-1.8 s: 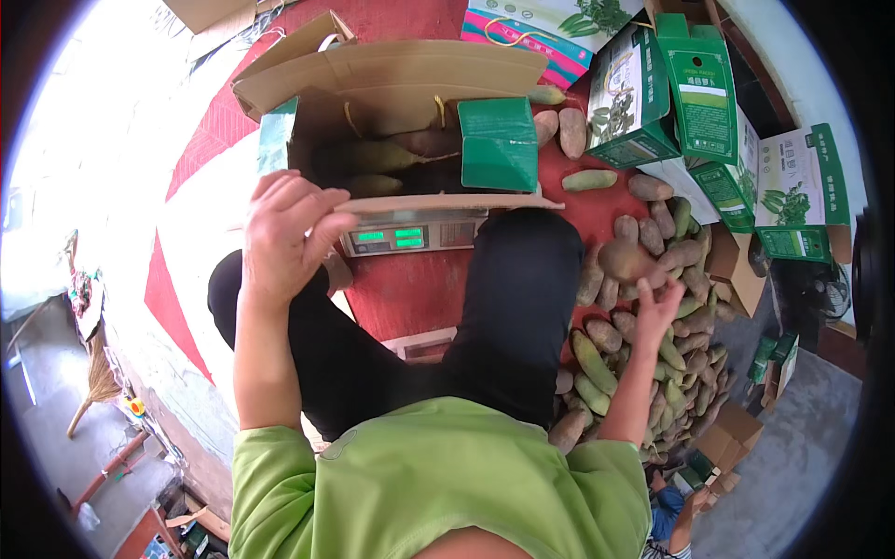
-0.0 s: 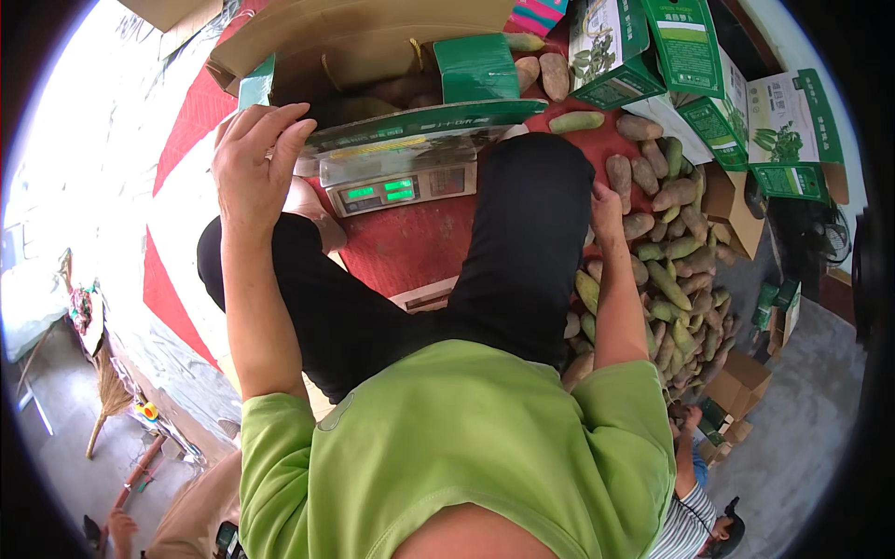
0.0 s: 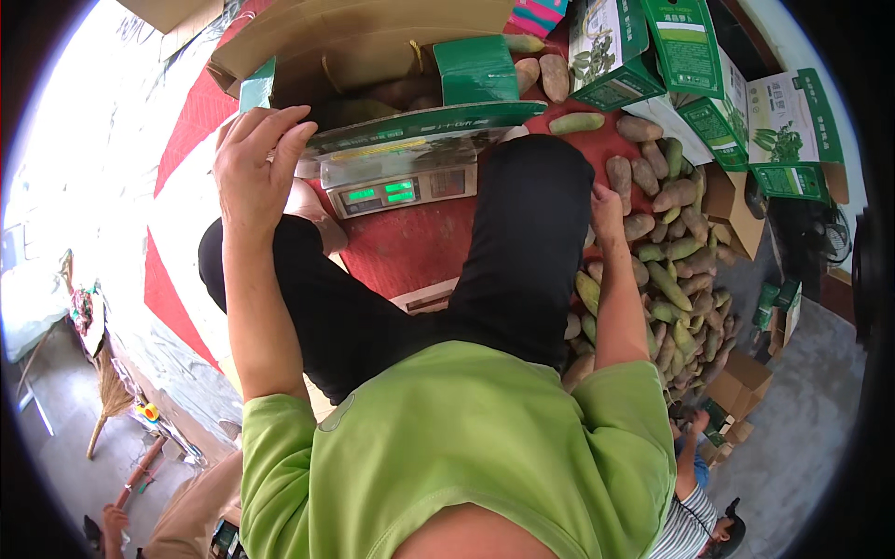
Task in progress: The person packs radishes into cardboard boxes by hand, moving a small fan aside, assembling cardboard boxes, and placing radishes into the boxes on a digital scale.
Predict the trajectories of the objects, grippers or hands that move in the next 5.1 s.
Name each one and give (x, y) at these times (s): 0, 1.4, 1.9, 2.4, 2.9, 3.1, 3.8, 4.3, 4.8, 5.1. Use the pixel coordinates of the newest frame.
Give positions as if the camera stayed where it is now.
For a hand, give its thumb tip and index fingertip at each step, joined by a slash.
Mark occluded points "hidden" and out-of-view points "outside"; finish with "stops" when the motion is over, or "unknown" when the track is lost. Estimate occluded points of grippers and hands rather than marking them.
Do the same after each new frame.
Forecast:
green and white cardboard radish box: (385, 94) (190, 153) (138, 336) (276, 423) (289, 437) (289, 437) hidden hidden hidden hidden
left hand: (312, 125)/(301, 112) (200, 204)/(196, 203) (159, 391)/(159, 390) (216, 438)/(211, 432) (198, 381)/(194, 376) (220, 300)/(218, 288) outside unknown
right hand: (581, 190)/(582, 186) outside (148, 244)/(147, 234) (245, 391)/(240, 376) (229, 195)/(235, 182) (363, 96)/(366, 88) (336, 177)/(338, 168) (341, 126)/(348, 113) (359, 53)/(356, 54) (366, 51)/(362, 54)

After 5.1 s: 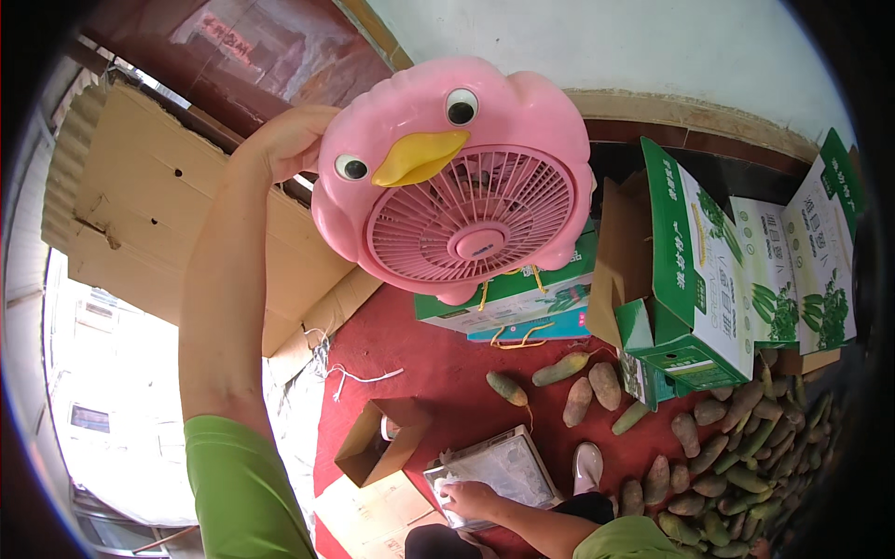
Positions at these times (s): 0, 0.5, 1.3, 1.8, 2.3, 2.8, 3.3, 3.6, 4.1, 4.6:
pink duck-shaped fan: (459, 189) (455, 188) (450, 187) (452, 186) (451, 186) (459, 209) stops
left hand: (359, 117)/(369, 124) (354, 141)/(353, 152) (354, 148)/(354, 142) (340, 161)/(349, 149) (344, 147)/(344, 146) (289, 243)/(301, 253) (363, 390)/(377, 396) (385, 513)/(399, 517) outside (480, 533)/(482, 531)
right hand: (444, 506)/(443, 496) (435, 514)/(438, 504) (424, 513)/(426, 504) (417, 512)/(419, 505) (419, 514)/(419, 507) (428, 522)/(428, 513) outside/(421, 554) outside (619, 482)/(624, 463) (647, 358)/(668, 323)

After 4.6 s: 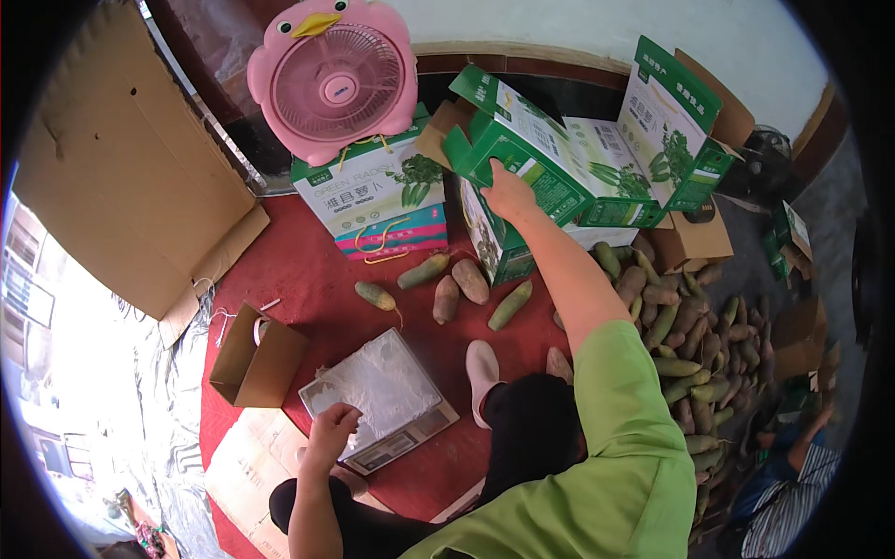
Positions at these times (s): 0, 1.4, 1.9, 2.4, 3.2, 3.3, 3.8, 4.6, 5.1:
green and white cardboard radish box: (520, 154) (486, 223) (290, 388) (317, 369) (322, 395) (324, 391) (332, 382) (327, 394) (334, 390)
right hand: (484, 191)/(496, 163) (562, 294)/(557, 292) (364, 412)/(363, 413) (406, 374)/(398, 369) (358, 375)/(375, 316) (365, 366)/(381, 320) (394, 310)/(397, 296) (582, 450)/(586, 448) (619, 452)/(621, 449)

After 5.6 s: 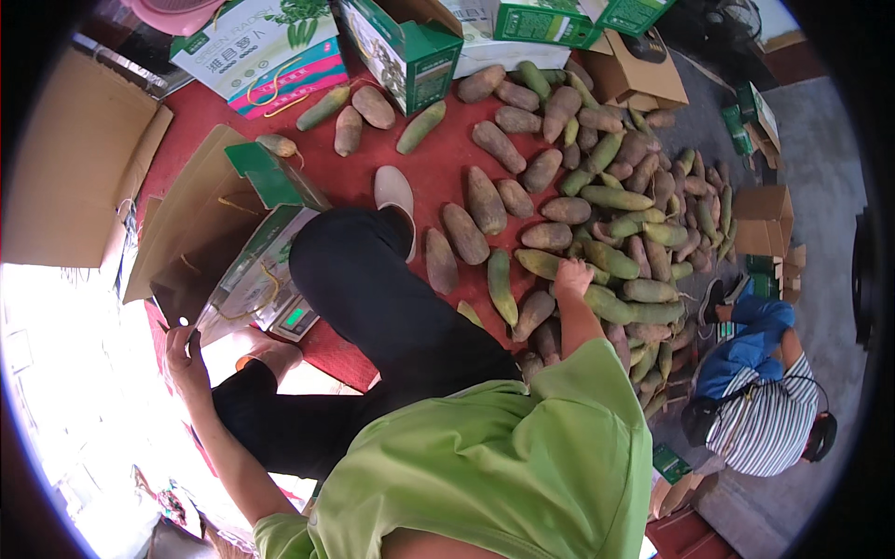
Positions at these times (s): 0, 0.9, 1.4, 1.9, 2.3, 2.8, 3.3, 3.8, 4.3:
green and white cardboard radish box: (227, 245) (214, 257) (210, 251) (209, 257) (222, 250) (222, 246) (220, 238) (221, 239) (214, 262)
green radish with thin root: (587, 273) (601, 258) (363, 119) (232, 230) hidden hidden hidden hidden (274, 246)
tapered green radish: (501, 285) (501, 285) (501, 285) (501, 285) (501, 285) (501, 285) (501, 281) (508, 282) (504, 246)
left hand: (193, 333)/(189, 330) (199, 331)/(201, 328) (199, 332)/(202, 326) (203, 331)/(207, 324) (198, 330)/(197, 324) (194, 332)/(192, 326) (198, 340)/(197, 333) (202, 338)/(201, 327) (203, 351)/(204, 332)
right hand: (565, 268)/(565, 265) (617, 224)/(619, 221) (416, 44)/(414, 38) (193, 200)/(192, 194) (192, 239)/(188, 221) (521, 249)/(521, 248) (502, 302)/(517, 291) (500, 299)/(513, 289) (506, 276)/(507, 258)

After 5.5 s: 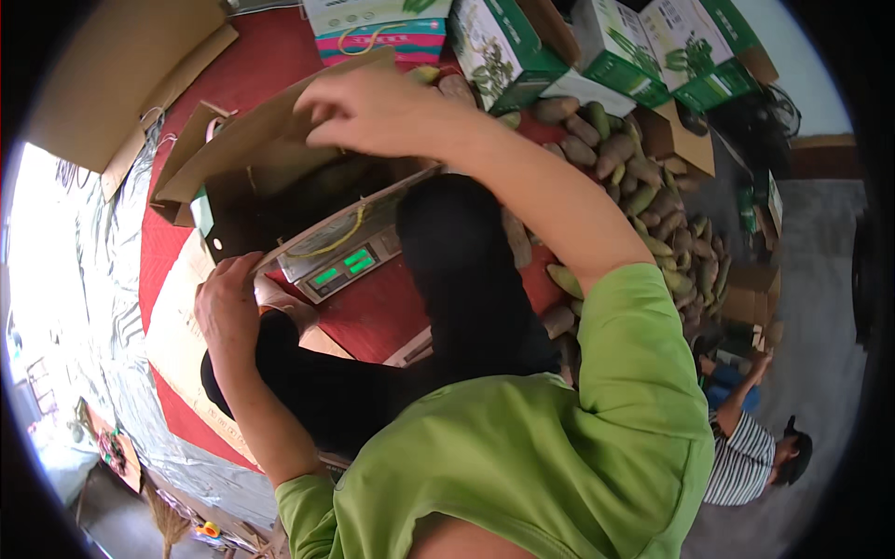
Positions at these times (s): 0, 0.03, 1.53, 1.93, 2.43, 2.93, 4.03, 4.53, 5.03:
green and white cardboard radish box: (301, 182) (306, 176) (315, 167) (309, 166) (292, 174) (312, 152) (298, 164) (313, 170) (308, 172)
muddy brown radish: (516, 238) (516, 238) (516, 238) (519, 182) (303, 132) (358, 155) stops
left hand: (252, 266)/(257, 252) (251, 265)/(255, 249) (253, 277)/(257, 254) (253, 272)/(259, 253) (251, 262)/(257, 251) (248, 251)/(251, 238) (214, 266)/(215, 255) (224, 270)/(227, 261) (245, 275)/(249, 262)
right hand: (324, 145)/(313, 116) (351, 123)/(341, 95) (480, 267)/(499, 255) (512, 209)/(526, 183) (357, 164)/(348, 86) (447, 133)/(452, 100) (581, 308)/(584, 297) (595, 299)/(596, 290) (587, 286)/(590, 285)

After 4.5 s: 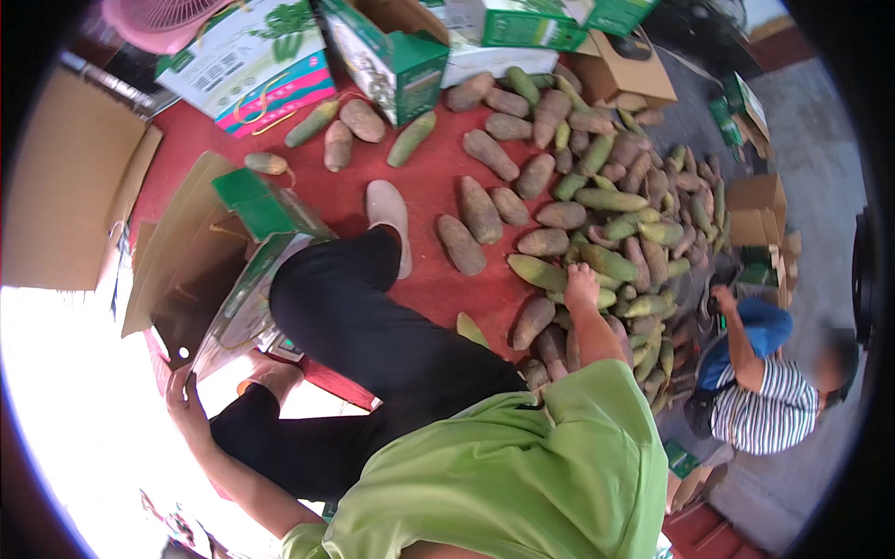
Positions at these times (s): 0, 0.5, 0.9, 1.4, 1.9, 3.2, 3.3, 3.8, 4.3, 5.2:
green and white cardboard radish box: (224, 273) (215, 281) (210, 284) (215, 253) (220, 273) (217, 267) (218, 267) (216, 275) (216, 276) (202, 285)
long yellow-green radish: (548, 275) (539, 276) (390, 158) hidden hidden hidden hidden hidden hidden hidden
plump green radish: (586, 296) (586, 296) (586, 296) (586, 296) (586, 296) (586, 296) (580, 292) (557, 289) (560, 269) (201, 287)
left hand: (189, 375)/(189, 367) (201, 378)/(201, 367) (201, 373)/(203, 362) (197, 372)/(198, 362) (196, 365)/(193, 356) (184, 364)/(175, 355) (184, 364)/(175, 355) (189, 370)/(181, 363) (181, 348)/(180, 343) (207, 361)/(175, 343)
right hand: (574, 282)/(574, 272) (553, 277)/(559, 273) (470, 186)/(463, 139) (175, 347)/(169, 316) (431, 230)/(428, 218) (581, 323)/(594, 317) (586, 317)/(600, 309) (588, 302)/(604, 294) (570, 270)/(587, 254) (194, 282)/(195, 243)

